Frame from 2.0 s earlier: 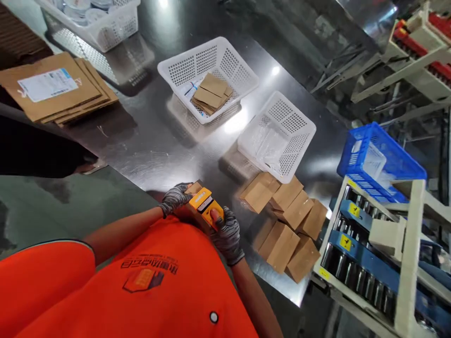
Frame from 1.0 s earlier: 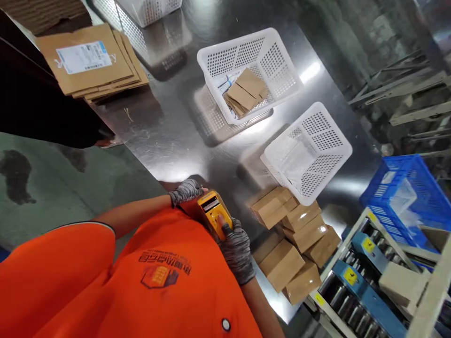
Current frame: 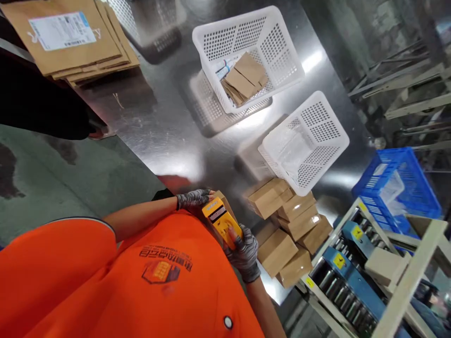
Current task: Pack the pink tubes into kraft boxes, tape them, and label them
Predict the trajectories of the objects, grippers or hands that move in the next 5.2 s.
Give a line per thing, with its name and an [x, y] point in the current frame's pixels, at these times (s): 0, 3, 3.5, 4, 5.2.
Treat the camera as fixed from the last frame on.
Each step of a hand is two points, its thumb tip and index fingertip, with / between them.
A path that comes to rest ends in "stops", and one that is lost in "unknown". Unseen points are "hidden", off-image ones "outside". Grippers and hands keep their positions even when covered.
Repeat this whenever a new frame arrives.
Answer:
yellow tape dispenser: [222, 222] [254, 265] [241, 241] [209, 200] [216, 223]
small kraft box: [215, 208] [211, 198] [209, 210] hidden [199, 195]
left hand: [221, 199]/[217, 202] [220, 181]/[210, 161] [223, 183]/[222, 185] unknown
right hand: [225, 238]/[225, 229] [259, 274]/[253, 270] [238, 245]/[232, 240] [206, 219]/[208, 200] [215, 241]/[216, 225]

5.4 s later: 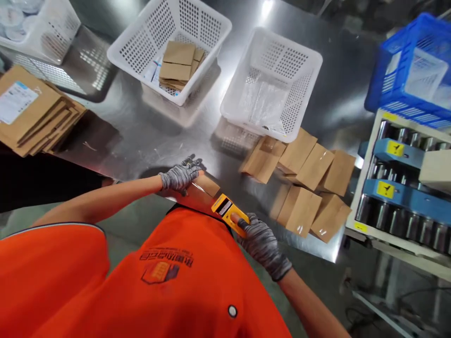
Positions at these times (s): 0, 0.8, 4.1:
yellow tape dispenser: [230, 215] [226, 235] [231, 205]
small kraft box: [200, 192] [207, 203] [285, 222]
left hand: [183, 196]/[200, 174] [189, 202]/[212, 187] unknown
right hand: [235, 231]/[230, 216] [230, 259]/[226, 236] [267, 226]/[259, 220]

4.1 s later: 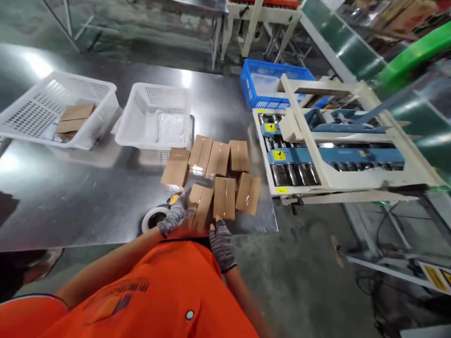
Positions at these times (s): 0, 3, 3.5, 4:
small kraft box: [199, 208] [175, 205] stops
right hand: [203, 223]/[200, 222] [232, 148]/[233, 145] unknown

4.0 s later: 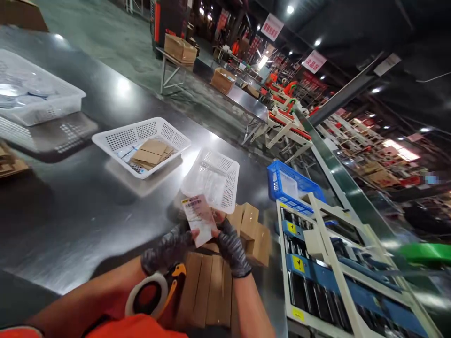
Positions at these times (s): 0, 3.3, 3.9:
white shipping label: [199, 220] hidden outside
left hand: [198, 229]/[204, 223] outside unknown

